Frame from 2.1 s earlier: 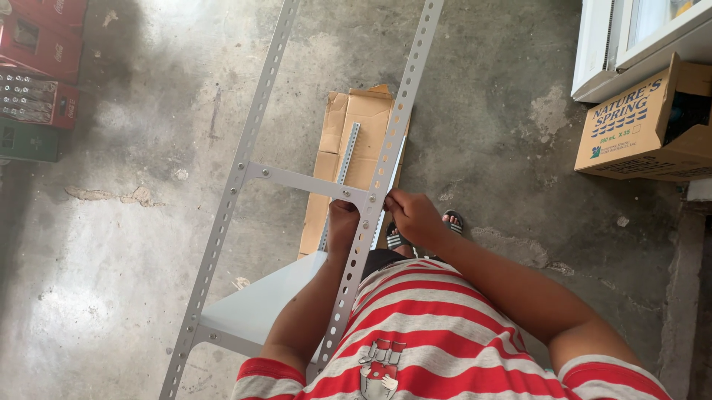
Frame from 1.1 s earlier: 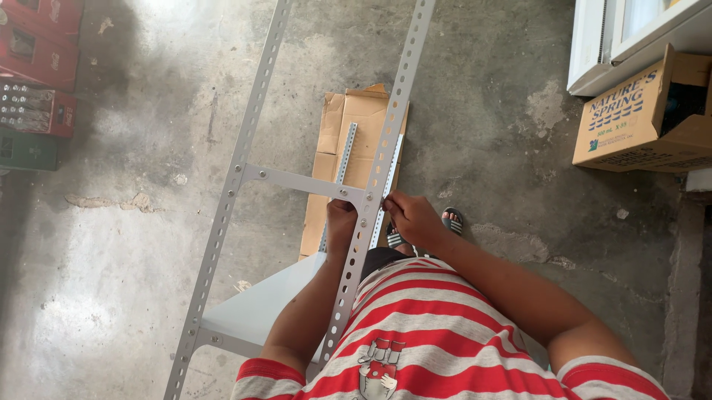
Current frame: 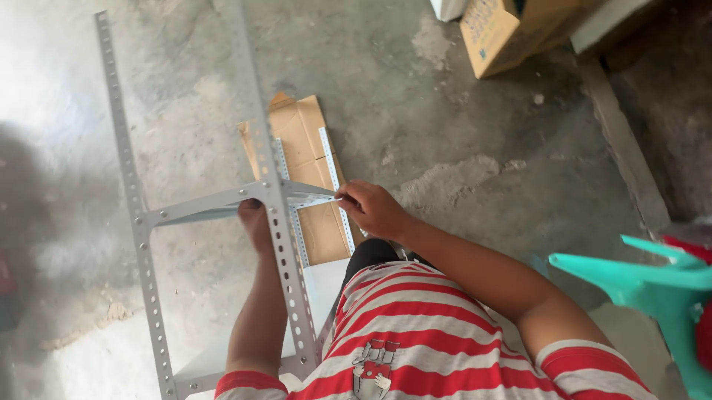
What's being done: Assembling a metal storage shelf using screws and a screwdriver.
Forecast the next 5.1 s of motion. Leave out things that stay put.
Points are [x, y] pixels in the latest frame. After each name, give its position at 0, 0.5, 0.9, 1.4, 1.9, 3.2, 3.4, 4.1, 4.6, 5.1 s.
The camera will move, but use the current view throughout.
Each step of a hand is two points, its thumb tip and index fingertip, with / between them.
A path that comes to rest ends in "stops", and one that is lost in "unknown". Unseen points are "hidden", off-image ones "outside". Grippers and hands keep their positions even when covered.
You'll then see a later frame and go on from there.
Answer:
left hand: [273, 190]/[273, 189] [277, 196]/[277, 197] [277, 197]/[280, 199] [280, 196]/[283, 198] [280, 194]/[282, 194] [282, 198]/[284, 193] [271, 209]/[270, 200] [393, 398]/outside outside outside
right hand: [339, 202]/[340, 196] [284, 189]/[286, 183] [289, 183]/[299, 198] [285, 185]/[288, 182] [292, 185]/[299, 197] [289, 182]/[293, 195] [297, 185]/[304, 197] [374, 353]/[379, 346] outside outside

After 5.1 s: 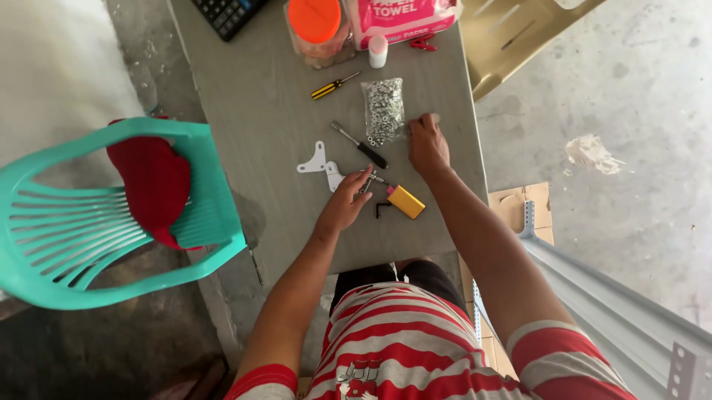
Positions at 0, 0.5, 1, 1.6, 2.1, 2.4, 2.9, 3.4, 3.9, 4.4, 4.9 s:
metal socket wrench with sliding bar handle: [377, 179] [377, 179] [377, 179] [377, 179] [377, 179] [364, 191] [441, 211] outside outside outside outside
left hand: [371, 195]/[370, 165] [368, 188]/[366, 157] [361, 182]/[361, 153] [347, 186]/[346, 159] [357, 191]/[357, 162] [363, 192]/[366, 162] [440, 214]/[457, 189] outside outside outside outside
right hand: [409, 137]/[409, 125] [382, 151]/[375, 145] [367, 147]/[370, 145] [357, 149]/[356, 140] [384, 169]/[377, 167] [374, 187]/[376, 184] [443, 221]/[450, 214] outside outside outside outside

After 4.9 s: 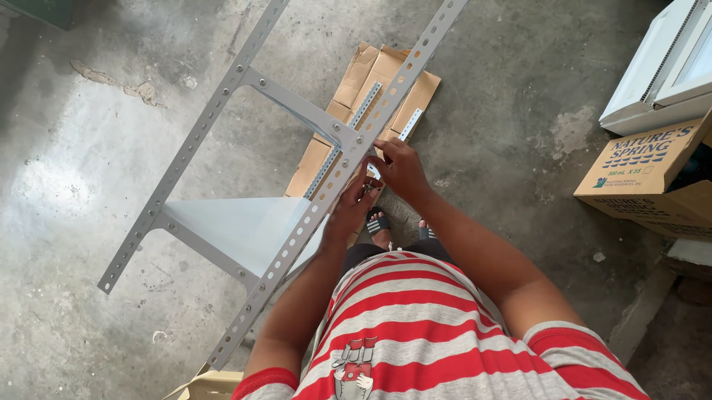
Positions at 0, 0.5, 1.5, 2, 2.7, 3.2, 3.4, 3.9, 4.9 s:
metal socket wrench with sliding bar handle: [366, 189] [366, 197] [385, 192] [400, 206] [406, 218] [394, 209] [394, 209] hidden hidden
small silver bolt: hidden hidden hidden hidden hidden [405, 201] [402, 204] [398, 182] [367, 150]
left hand: [375, 192]/[366, 161] [373, 202]/[364, 171] [401, 206]/[385, 162] [414, 218]/[408, 166] [413, 220]/[411, 179] [407, 211]/[392, 168] [410, 210]/[396, 166] [390, 195]/[388, 157] [348, 163]/[352, 175]
right hand: [369, 158]/[372, 141] [394, 169]/[384, 168] [404, 175]/[399, 190] [413, 183]/[412, 205] [421, 192]/[409, 214] [416, 197]/[412, 205] [412, 199]/[406, 205] [407, 177]/[402, 179] [373, 152]/[373, 150]

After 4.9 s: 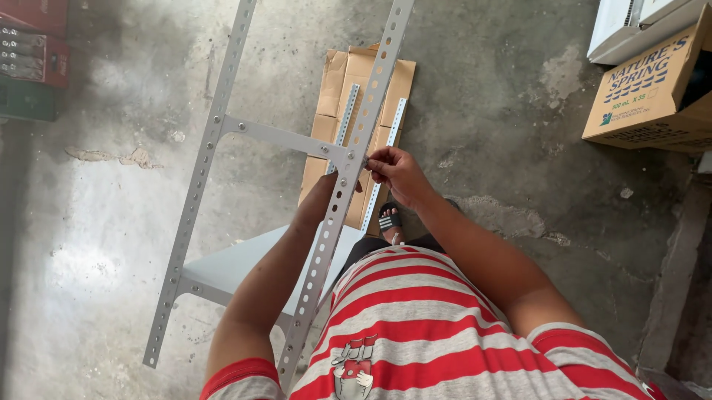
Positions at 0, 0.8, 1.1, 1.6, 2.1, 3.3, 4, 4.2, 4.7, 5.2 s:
metal socket wrench with sliding bar handle: hidden hidden hidden hidden [295, 188] hidden [371, 189] [370, 190] [385, 183] [388, 175]
small silver nut: hidden hidden hidden hidden [397, 182] [387, 164] hidden hidden hidden hidden
left hand: [351, 178]/[358, 188] [357, 188]/[359, 192] [356, 189]/[359, 192] [353, 192]/[360, 189] [307, 191]/[308, 161] [376, 207]/[400, 170] [371, 201]/[373, 141] [360, 192]/[356, 135] [326, 196]/[327, 168] [346, 174]/[352, 165]
right hand: [372, 160]/[372, 158] [372, 159]/[372, 158] [371, 159]/[372, 159] [376, 158]/[373, 159] [409, 155]/[381, 167] [401, 165]/[389, 160] [355, 210]/[370, 146] [358, 213]/[366, 157] [384, 185]/[375, 186] [383, 177]/[375, 176]

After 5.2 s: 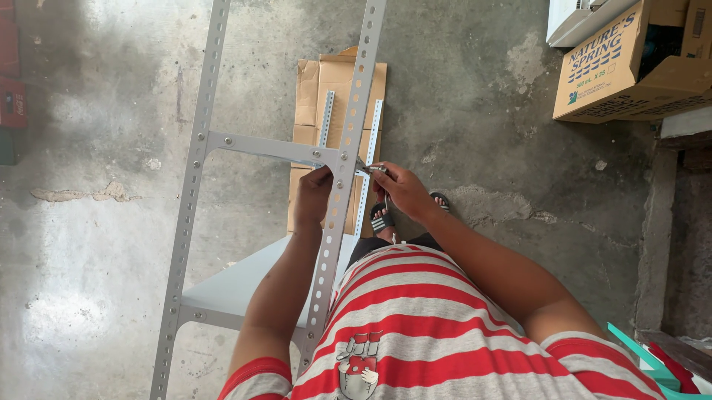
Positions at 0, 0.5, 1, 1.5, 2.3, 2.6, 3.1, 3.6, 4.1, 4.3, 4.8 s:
left hand: [337, 176]/[342, 166] [339, 170]/[339, 164] [343, 169]/[342, 177] [341, 166]/[339, 177] [335, 166]/[338, 168] [339, 168]/[341, 170] [328, 164]/[331, 169] stops
right hand: [376, 173]/[367, 174] [377, 165]/[367, 167] [378, 167]/[366, 168] [377, 166]/[366, 165] [362, 165]/[363, 161] [360, 162]/[364, 160] [361, 162]/[364, 159] [372, 160]/[366, 161] [369, 164]/[365, 164] [367, 164]/[365, 164] [375, 157]/[369, 158]

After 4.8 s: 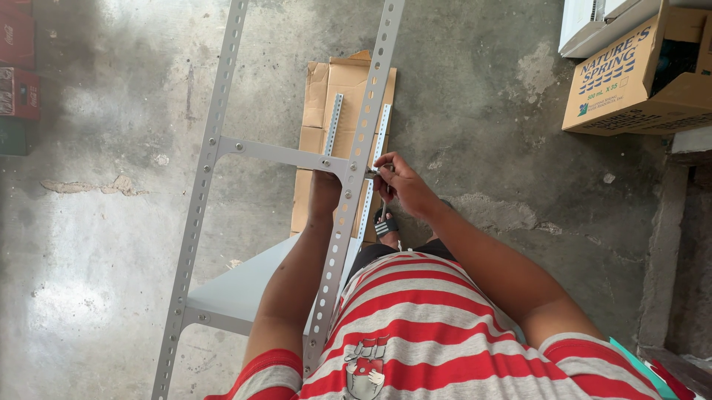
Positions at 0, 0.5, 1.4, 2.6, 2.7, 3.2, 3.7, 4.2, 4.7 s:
right hand: [383, 167]/[376, 167] [386, 173]/[376, 167] [393, 166]/[378, 172] [381, 173]/[377, 176] [381, 172]/[378, 173] [382, 165]/[383, 163] [390, 179]/[376, 168] [393, 183]/[379, 168] [387, 169]/[385, 152]

